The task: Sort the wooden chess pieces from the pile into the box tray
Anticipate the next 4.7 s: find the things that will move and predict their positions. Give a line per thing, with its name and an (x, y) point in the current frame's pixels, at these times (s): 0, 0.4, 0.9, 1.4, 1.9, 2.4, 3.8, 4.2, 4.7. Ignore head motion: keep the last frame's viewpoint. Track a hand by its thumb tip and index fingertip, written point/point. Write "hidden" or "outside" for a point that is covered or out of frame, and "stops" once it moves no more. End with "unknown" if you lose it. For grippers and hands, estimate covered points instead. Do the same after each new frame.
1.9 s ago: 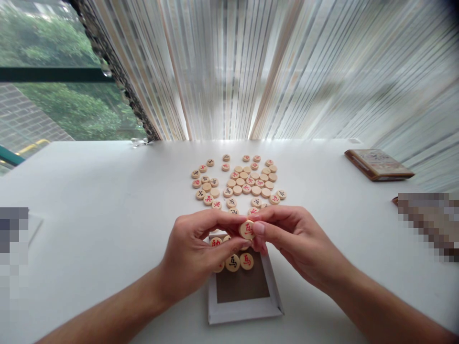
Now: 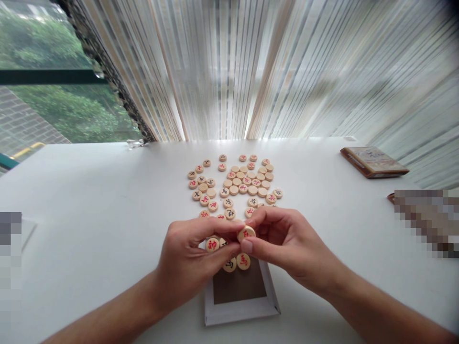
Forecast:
round wooden chess piece with red horse character: (247, 236) (243, 232) (243, 228) (240, 224) (239, 224) (239, 224) (247, 241) (244, 236) (245, 240)
left hand: (241, 246)/(246, 228) (245, 246)/(248, 225) (242, 243)/(244, 220) (241, 238)/(239, 215) (240, 236)/(240, 217) (240, 236)/(241, 218) (248, 252)/(254, 240) (246, 249)/(247, 228) (249, 250)/(250, 233)
right hand: (239, 263)/(245, 238) (244, 244)/(236, 233) (243, 235)/(240, 224) (245, 231)/(243, 217) (245, 232)/(242, 218) (239, 239)/(237, 219) (238, 252)/(248, 249) (242, 259)/(242, 238) (237, 255)/(244, 243)

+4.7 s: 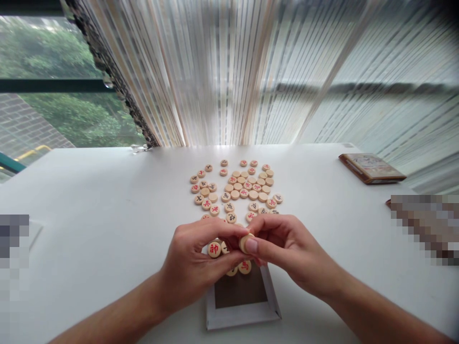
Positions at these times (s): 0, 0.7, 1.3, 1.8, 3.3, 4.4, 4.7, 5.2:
round wooden chess piece with red horse character: (247, 244) (244, 233) (251, 248) (250, 266) (245, 266) stops
left hand: (250, 254)/(251, 237) (241, 243)/(243, 231) (241, 253)/(251, 256) (219, 226)/(236, 227) (193, 192)/(202, 190) (194, 189)/(199, 189) (201, 195)/(206, 195) (200, 195)/(205, 195)
right hand: (239, 259)/(246, 247) (243, 243)/(236, 234) (250, 256)/(249, 252) (255, 270)/(256, 275) (253, 247)/(258, 251) (264, 183)/(265, 192) (265, 183)/(266, 194) (264, 184)/(266, 198)

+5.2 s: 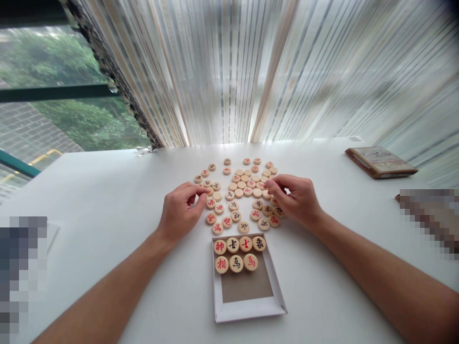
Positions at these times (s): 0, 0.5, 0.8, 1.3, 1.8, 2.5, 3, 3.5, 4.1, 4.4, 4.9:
round wooden chess piece with black character: (217, 186) (217, 186) (217, 186) (217, 186) (217, 186) hidden hidden (206, 183) (196, 182) (185, 178) (193, 180)
left hand: (205, 194)/(209, 195) (205, 195)/(210, 195) (205, 195)/(210, 194) (199, 190)/(203, 187) (214, 191)/(222, 184) (213, 192)/(222, 190) (214, 193)/(219, 187) (206, 182)/(206, 174) (204, 186)/(194, 177) (193, 182)/(184, 173) (200, 185)/(192, 176)
right hand: (268, 182)/(271, 196) (275, 174)/(273, 186) (275, 173)/(273, 186) (274, 175)/(272, 187) (271, 176)/(271, 190) stops

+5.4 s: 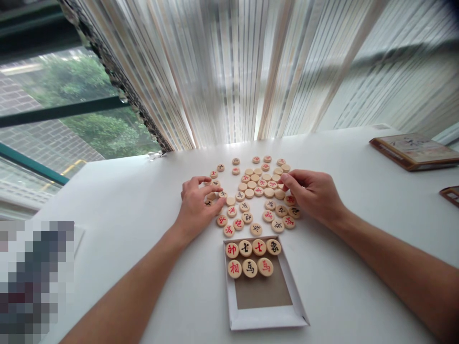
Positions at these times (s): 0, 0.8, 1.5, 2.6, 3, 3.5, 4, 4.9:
round wooden chess piece with black character: (210, 188) (222, 197) stops
round wooden chess piece with black chariot character: hidden (195, 183) (188, 188) (255, 225) (255, 226) (253, 222) (252, 218) (258, 232)
left hand: (223, 198)/(223, 191) (199, 183)/(201, 179) (195, 190)/(190, 187) (261, 226)/(257, 215) (264, 234)/(256, 217) (255, 222)/(254, 209) (256, 223)/(256, 205) (261, 239)/(262, 228)
right hand: (283, 177)/(284, 191) (283, 176)/(284, 190) (285, 176)/(285, 191) (255, 225)/(257, 231) (251, 232)/(254, 228) (253, 227)/(251, 221) (253, 225)/(250, 213) (249, 245)/(260, 237)

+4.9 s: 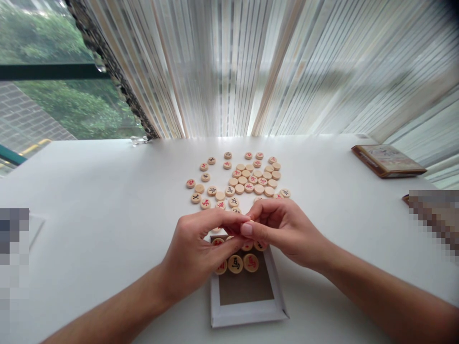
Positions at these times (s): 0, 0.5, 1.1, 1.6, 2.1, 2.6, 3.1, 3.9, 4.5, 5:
round wooden chess piece with black chariot character: (246, 228) (246, 227) (243, 216) (243, 214) (244, 217) (245, 220) (245, 224) (245, 225) (244, 222) (246, 226)
left hand: (249, 236)/(251, 224) (248, 236)/(249, 223) (241, 223)/(240, 209) (242, 222)/(242, 205) (244, 223)/(245, 218) (246, 230)/(251, 212) (247, 233)/(251, 217) (247, 233)/(250, 219) (247, 231)/(247, 214) (236, 229)/(245, 233)
right hand: (238, 241)/(249, 234) (243, 241)/(248, 232) (246, 222)/(240, 209) (245, 225)/(240, 210) (246, 218)/(240, 220) (240, 233)/(233, 217) (244, 221)/(236, 233) (241, 227)/(232, 233) (245, 223)/(230, 227) (247, 231)/(240, 225)

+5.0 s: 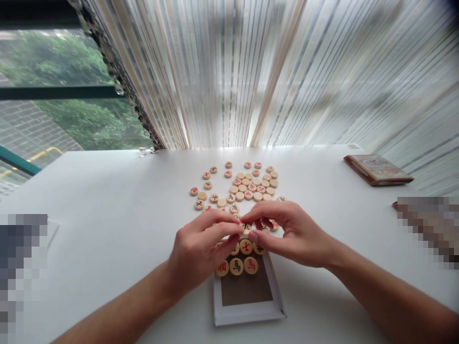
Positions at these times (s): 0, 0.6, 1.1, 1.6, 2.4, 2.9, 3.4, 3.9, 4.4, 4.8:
round wooden chess piece with black chariot character: (246, 229) (265, 241) (268, 277) (267, 277) (265, 274) (266, 265) stops
left hand: (237, 232)/(245, 235) (242, 238)/(252, 238) (237, 230)/(245, 231) (237, 231)/(245, 233) (239, 231)/(247, 235) (239, 231)/(249, 235) (239, 232)/(249, 236) (234, 225)/(244, 229) (183, 181)/(187, 178) (184, 183)/(188, 182)
right hand: (247, 234)/(240, 228) (266, 250)/(264, 247) (275, 282)/(267, 283) (274, 282)/(269, 285) (270, 275)/(270, 282) (274, 268)/(269, 278) (277, 267)/(275, 279) (271, 261)/(272, 269) (273, 216)/(286, 231) (273, 212)/(291, 229)

